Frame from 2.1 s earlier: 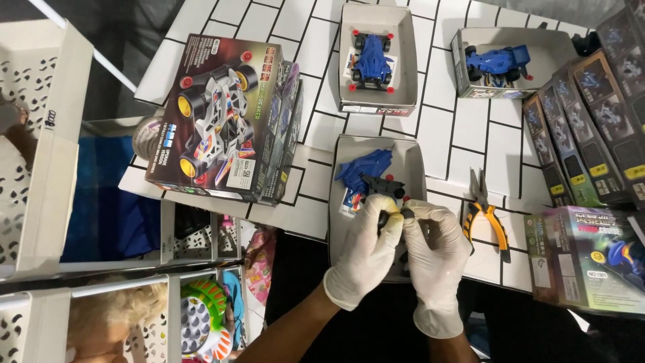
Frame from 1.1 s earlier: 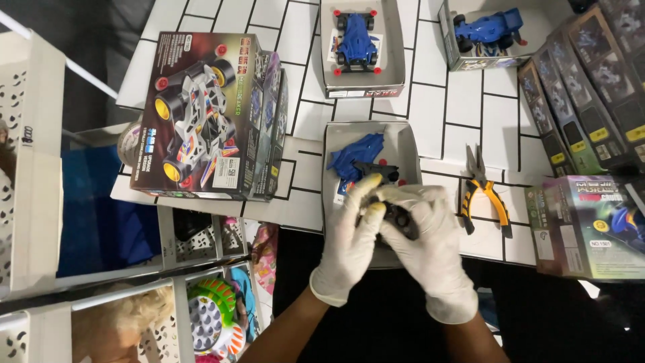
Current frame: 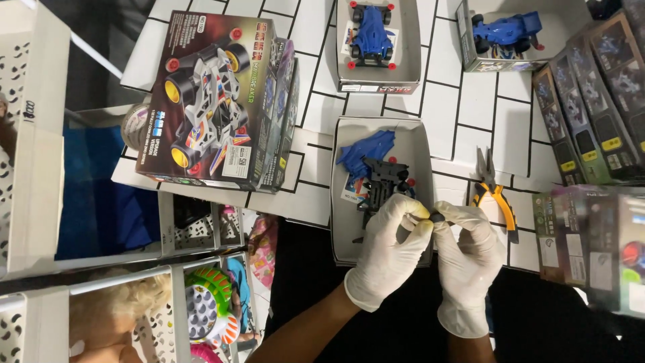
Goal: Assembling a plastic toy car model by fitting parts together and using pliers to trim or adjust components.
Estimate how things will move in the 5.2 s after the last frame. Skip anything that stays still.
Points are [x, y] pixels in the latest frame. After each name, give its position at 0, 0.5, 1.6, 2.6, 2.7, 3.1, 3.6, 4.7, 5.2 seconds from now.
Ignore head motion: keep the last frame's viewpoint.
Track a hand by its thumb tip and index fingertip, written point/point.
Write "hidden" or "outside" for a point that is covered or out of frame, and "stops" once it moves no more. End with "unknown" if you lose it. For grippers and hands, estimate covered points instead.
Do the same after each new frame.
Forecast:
bare black car chassis: [384, 182] [384, 182] [399, 198] [388, 195] [385, 193] [383, 193] [383, 191] [387, 193] [378, 199]
left hand: [427, 220]/[422, 218] [423, 221]/[419, 219] [398, 218]/[383, 195] [393, 202]/[391, 170] [391, 203]/[387, 170] [389, 200]/[390, 167] [383, 200]/[382, 165] [383, 201]/[382, 167] [361, 197]/[359, 158]
right hand: [434, 223]/[445, 213] [434, 213]/[442, 202] [397, 189]/[414, 183] [386, 188]/[391, 180] [383, 192]/[393, 181] [383, 188]/[390, 179] [379, 181]/[386, 174] [385, 174]/[382, 157] [394, 193]/[397, 167]

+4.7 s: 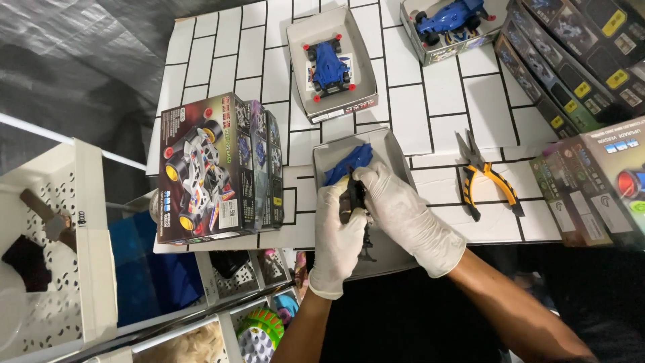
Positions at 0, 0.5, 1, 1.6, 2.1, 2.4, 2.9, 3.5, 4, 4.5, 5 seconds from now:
bare black car chassis: [356, 207] [348, 214] [343, 213] [363, 207] [348, 212] stops
grey cardboard tray of loose parts: [365, 202] [365, 202] [365, 202] [365, 202] [371, 203] [373, 204] [375, 202] [373, 196] [352, 177] [360, 258] [356, 219]
box lid with blue race car print: hidden hidden hidden hidden hidden hidden hidden hidden [374, 267] [350, 138] [378, 136]
left hand: [364, 213]/[355, 183] [344, 215]/[333, 180] [350, 218]/[333, 183] [355, 213]/[347, 192] [333, 206]/[318, 189] [337, 212]/[320, 190] [336, 207]/[317, 188] [341, 207]/[318, 181] [305, 226]/[296, 186] [290, 279]/[309, 237] [299, 240]/[305, 210]
right hand: [364, 187]/[353, 173] [375, 202]/[371, 178] [378, 196]/[379, 195] [389, 182]/[388, 172] [391, 161]/[382, 146] [379, 148]/[371, 137] [358, 154]/[373, 133] [376, 127]/[375, 123] [358, 87]/[365, 89] [389, 98]/[397, 96] [435, 142]/[438, 115]

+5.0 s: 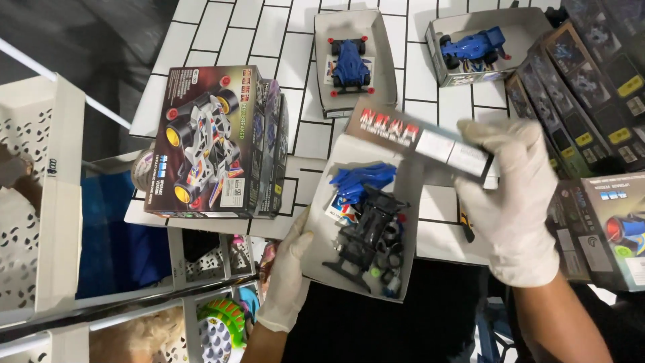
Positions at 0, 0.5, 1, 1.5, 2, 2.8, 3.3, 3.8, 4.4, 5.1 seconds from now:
grey cardboard tray of loose parts: [363, 220] [367, 246] hidden hidden hidden hidden hidden hidden hidden hidden
box lid with blue race car print: [420, 141] [381, 174] [377, 191] [379, 193] [378, 189] [375, 189] [375, 181] [186, 132] [191, 124] [191, 124]
grey cardboard tray with sticker sheet: [355, 61] [355, 61] [355, 61] [355, 61] [355, 61] [355, 61] [355, 61] [354, 60] [377, 142] [379, 153]
box lid with grey inside and printed sides: [339, 113] [339, 113] [339, 113] [339, 113] [339, 113] [339, 113] [349, 111] [355, 109] [356, 204] [350, 212]
left hand: [310, 231]/[313, 203] [326, 224]/[334, 177] [327, 259]/[328, 201] [333, 251]/[335, 222] [394, 261]/[408, 232] [405, 275]/[403, 233] [330, 243]/[312, 199] [134, 185]/[120, 163] [327, 230]/[319, 206] [342, 213]/[331, 193]
right hand: [463, 158]/[478, 132] [408, 234]/[420, 199] [391, 272]/[400, 225] [394, 266]/[396, 231] [407, 264]/[423, 252] [427, 259]/[434, 234] [414, 254]/[420, 223] [380, 119]/[378, 91] [389, 205]/[394, 198] [360, 220]/[365, 218]

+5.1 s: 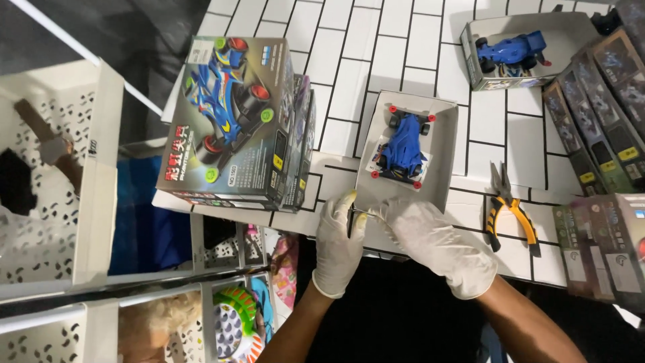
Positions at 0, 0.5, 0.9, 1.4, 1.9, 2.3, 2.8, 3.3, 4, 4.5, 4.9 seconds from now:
grey cardboard tray with sticker sheet: [407, 156] [410, 158] [414, 159] [411, 161] [410, 158] [420, 146] [414, 152] [414, 150] [419, 164] [430, 194] [419, 219]
box lid with grey inside and printed sides: [373, 214] [373, 214] [374, 216] [374, 218] [372, 212] [387, 208] [371, 206] [380, 209] [398, 220] [406, 96] [405, 74]
left hand: [364, 214]/[354, 193] [365, 215]/[358, 196] [367, 216]/[364, 198] [366, 214]/[362, 195] [374, 219]/[357, 196] [375, 211]/[363, 193] [388, 208]/[351, 183] [383, 213]/[351, 188] [386, 219]/[367, 200] [332, 158]/[360, 145] [363, 190]/[352, 169]
right hand: [380, 222]/[385, 220] [378, 217]/[372, 211] [378, 216]/[374, 206] [377, 216]/[373, 206] [406, 227]/[407, 226] [407, 193]/[410, 200] [397, 210]/[402, 211] [414, 213]/[421, 215] [439, 220]/[444, 222] [485, 252]/[476, 258] [457, 304]/[441, 286]

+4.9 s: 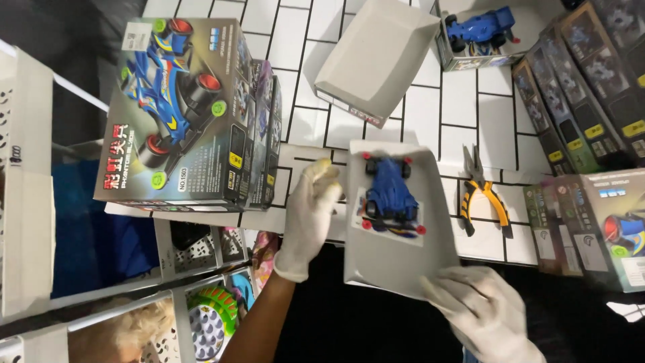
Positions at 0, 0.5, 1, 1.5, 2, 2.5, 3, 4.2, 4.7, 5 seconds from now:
grey cardboard tray with sticker sheet: [398, 217] [379, 215] [372, 191] [371, 198] stops
toy car with black wheeled chassis: [389, 193] [389, 193] [389, 193] [383, 175] [389, 174] [362, 196] [354, 184] [351, 156] [350, 153] [343, 157]
left hand: [339, 184]/[328, 161] [330, 200]/[335, 175] [335, 182]/[324, 159] [378, 184]/[356, 178] [379, 193]/[360, 177] [367, 195]/[346, 194] [363, 192]/[348, 188] [338, 152]/[322, 161] [344, 152]/[327, 154] [332, 151]/[319, 160]
right hand: [440, 298]/[424, 280] [396, 290]/[394, 278] [400, 272]/[397, 243] [378, 192]/[393, 159] [383, 200]/[404, 170] [381, 156]/[385, 153] [367, 158]/[376, 145] [373, 200]/[375, 197] [353, 213]/[361, 209] [374, 200]/[383, 193]

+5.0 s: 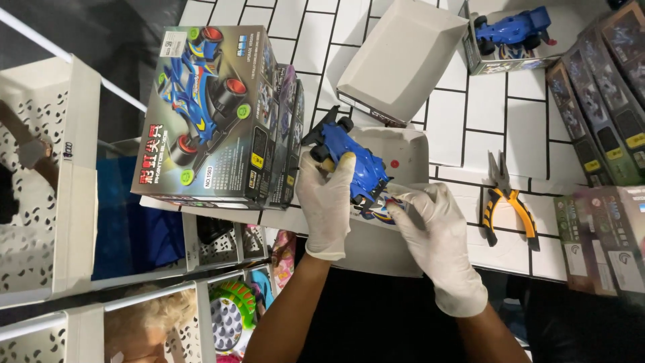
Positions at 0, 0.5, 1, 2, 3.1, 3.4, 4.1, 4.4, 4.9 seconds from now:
toy car with black wheeled chassis: [351, 161] [355, 169] [354, 168] [341, 186] [346, 194] [340, 195] [365, 183] [375, 203] [372, 196]
blue car body shell: hidden hidden hidden [384, 194] [415, 199] [381, 201] [400, 190] stops
left hand: [348, 154]/[335, 163] [359, 166]/[339, 175] [355, 166]/[337, 168] [353, 177]/[353, 159] [357, 187]/[367, 164] [343, 186]/[348, 187] [364, 163]/[370, 157] [392, 200]/[396, 193] [386, 191]/[390, 199]
right hand: [388, 204]/[398, 197] [388, 199]/[390, 202] [396, 207]/[410, 187] [406, 223]/[414, 196] [426, 219]/[426, 191] [399, 234]/[396, 195] [411, 206]/[412, 193] [378, 191]/[393, 184] [378, 185]/[388, 188]

